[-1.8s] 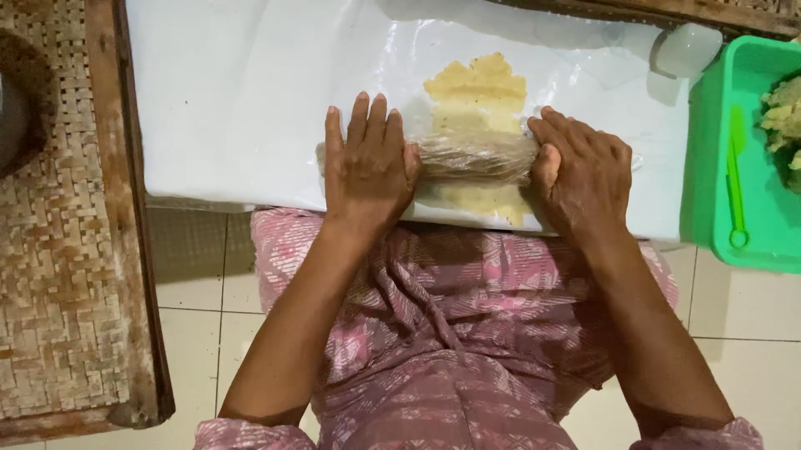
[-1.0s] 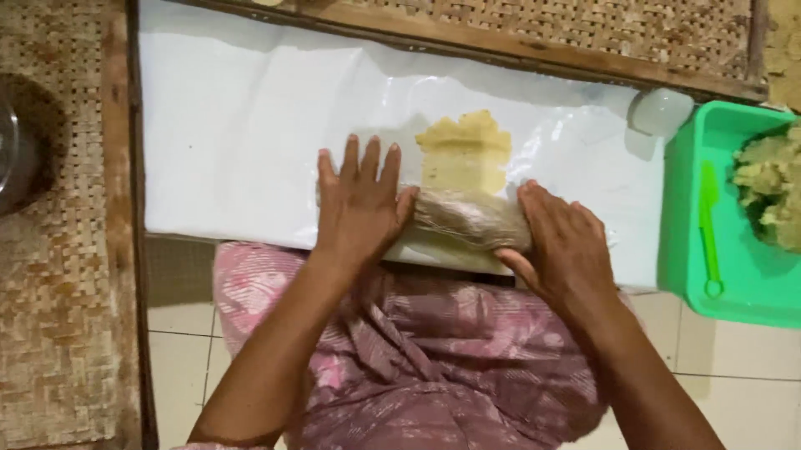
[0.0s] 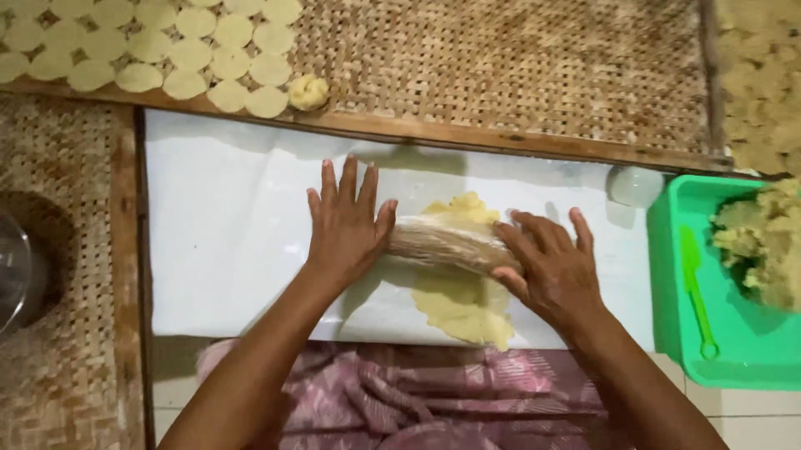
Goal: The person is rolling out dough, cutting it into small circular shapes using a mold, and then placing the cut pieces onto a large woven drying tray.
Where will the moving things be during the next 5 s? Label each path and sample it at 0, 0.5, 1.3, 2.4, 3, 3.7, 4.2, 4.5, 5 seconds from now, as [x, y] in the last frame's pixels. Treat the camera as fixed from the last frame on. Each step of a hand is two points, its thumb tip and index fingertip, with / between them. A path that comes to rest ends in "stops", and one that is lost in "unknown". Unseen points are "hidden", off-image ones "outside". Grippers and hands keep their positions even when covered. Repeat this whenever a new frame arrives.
plastic-wrapped wooden rolling pin: [446, 245] [444, 241] [446, 220] [458, 233] [463, 309] [466, 299] [446, 231] [439, 221] [446, 226]
left hand: [394, 210]/[374, 170] [384, 196]/[366, 176] [396, 191]/[392, 139] [418, 264]/[408, 218] [440, 325]/[421, 262] [438, 282]/[425, 231] [418, 270]/[404, 221] [412, 261]/[401, 205] [402, 248]/[409, 209]
right hand: [492, 277]/[502, 230] [516, 233]/[513, 222] [497, 203]/[495, 160] [508, 269]/[501, 206] [507, 332]/[522, 299] [506, 300]/[512, 257] [500, 248]/[495, 198] [483, 226]/[485, 186] [491, 229]/[497, 195]

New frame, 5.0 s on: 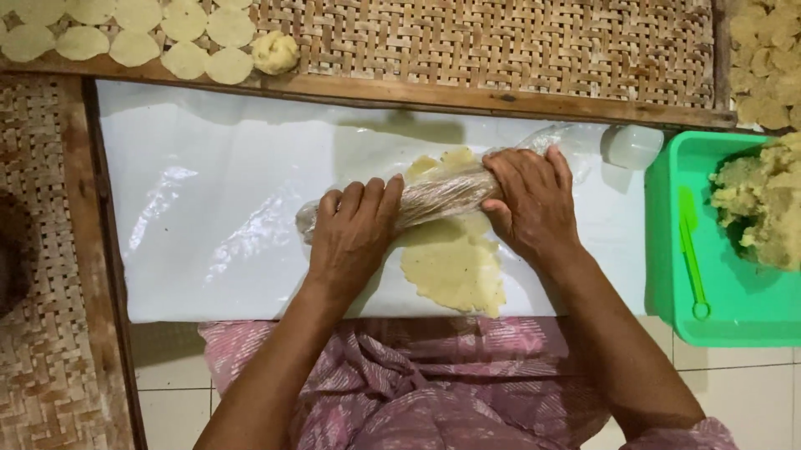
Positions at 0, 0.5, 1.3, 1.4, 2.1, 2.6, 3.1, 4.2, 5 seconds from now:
plastic-wrapped wooden rolling pin: [433, 195] [443, 206] [442, 220] [442, 225] [439, 254] [448, 265] [440, 302] [430, 256] [436, 285]
left hand: [385, 217]/[393, 176] [411, 200]/[396, 179] [400, 202]/[382, 168] [401, 211]/[382, 174] [401, 263]/[387, 216] [370, 280]/[395, 233] [407, 329]/[387, 272] [397, 244]/[380, 199] [341, 284]/[352, 245]
right hand: [480, 200]/[488, 162] [499, 188]/[493, 178] [514, 194]/[502, 156] [516, 200]/[504, 162] [523, 253]/[519, 208] [514, 285]/[523, 240] [500, 322]/[498, 279] [486, 244]/[488, 206] [519, 310]/[524, 266]

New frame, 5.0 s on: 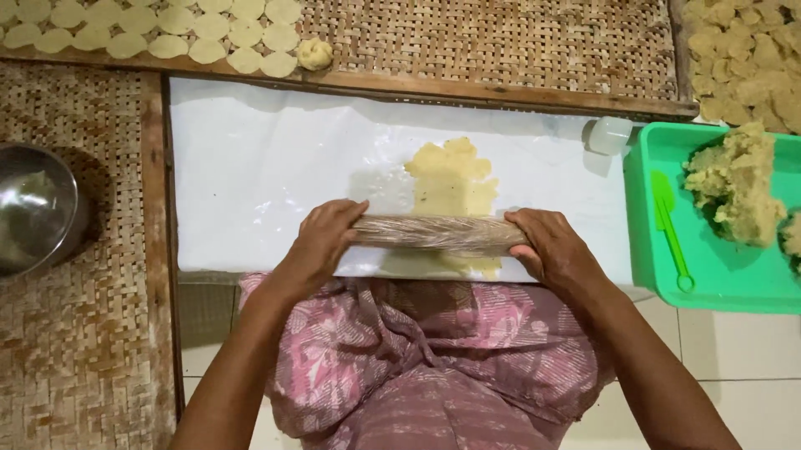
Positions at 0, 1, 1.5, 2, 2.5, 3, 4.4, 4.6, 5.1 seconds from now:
plastic-wrapped wooden rolling pin: [436, 234] [421, 224] [445, 221] [442, 221] [439, 218] [438, 194] [451, 189] [453, 206] [456, 214]
left hand: [356, 233]/[365, 204] [335, 210]/[325, 220] [401, 250]/[408, 192] [393, 224]/[405, 193] [394, 210]/[388, 194] [394, 160]/[384, 162] [425, 196]/[403, 162] [425, 226]/[407, 186] [432, 180]/[423, 130]
right hand: [507, 252]/[509, 214] [502, 242]/[500, 205] [544, 257]/[547, 201] [548, 223]/[537, 218] [555, 228]/[543, 224] [543, 186]/[540, 195] [491, 201]/[501, 168] [508, 217]/[511, 184] [486, 176]/[484, 142]

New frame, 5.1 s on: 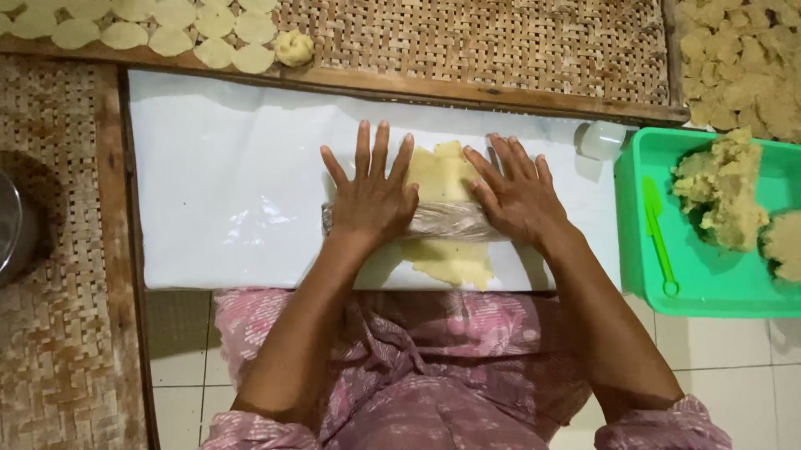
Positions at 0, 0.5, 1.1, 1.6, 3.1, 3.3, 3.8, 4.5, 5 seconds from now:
plastic-wrapped wooden rolling pin: [438, 221] [437, 223] [436, 233] [437, 221] [593, 226] stops
small translucent plastic cup mold: [602, 140] [602, 140] [602, 140] [602, 140] [602, 140] [602, 140] [615, 136] [443, 180] [420, 175]
left hand: [415, 186]/[406, 133] [409, 202]/[385, 169] [408, 221]/[384, 194] [408, 197]/[394, 158] [396, 239]/[371, 192] [370, 227]/[369, 200] [355, 170]/[359, 158] [364, 171]/[365, 162] [369, 173]/[369, 159]
right hand: [471, 183]/[467, 147] [487, 202]/[471, 165] [491, 215]/[477, 177] [489, 192]/[480, 153] [592, 279]/[632, 239] [632, 184]/[639, 144] [616, 151]/[629, 114] [458, 202]/[452, 150] [433, 205]/[421, 152]

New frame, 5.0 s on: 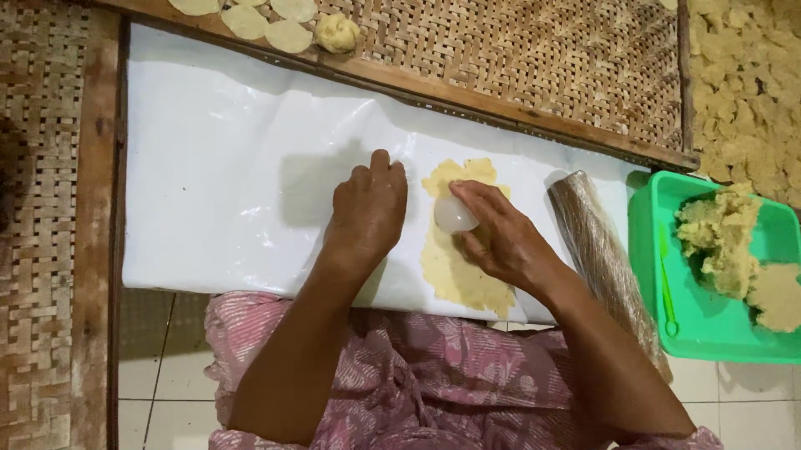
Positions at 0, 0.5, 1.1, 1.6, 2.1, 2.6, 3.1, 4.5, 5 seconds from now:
small translucent plastic cup mold: [456, 211] [454, 212] [461, 215] [461, 216] [464, 214] [579, 191] [504, 218] [496, 213] [497, 210]
right hand: [457, 242]/[451, 185] [458, 236]/[452, 189] [456, 233]/[453, 184] [462, 235]/[458, 187] [464, 229]/[462, 183] [580, 208]/[591, 161] [507, 239]/[501, 189] stops

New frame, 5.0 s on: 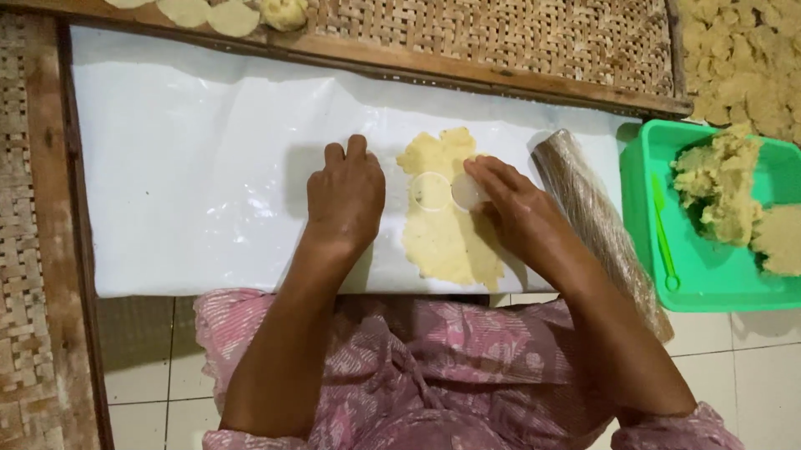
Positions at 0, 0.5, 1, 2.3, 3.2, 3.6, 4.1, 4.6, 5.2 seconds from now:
small translucent plastic cup mold: [471, 190] [436, 229] [426, 234] [430, 232] [475, 232] [470, 229] [468, 228] [472, 228] [527, 213]
right hand: [482, 220]/[468, 168] [449, 260]/[433, 209] [444, 257]/[419, 211] [438, 251]/[420, 205] [484, 258]/[465, 213] [477, 255]/[459, 208] [477, 248]/[461, 205] [476, 248]/[459, 204] [533, 232]/[537, 171]

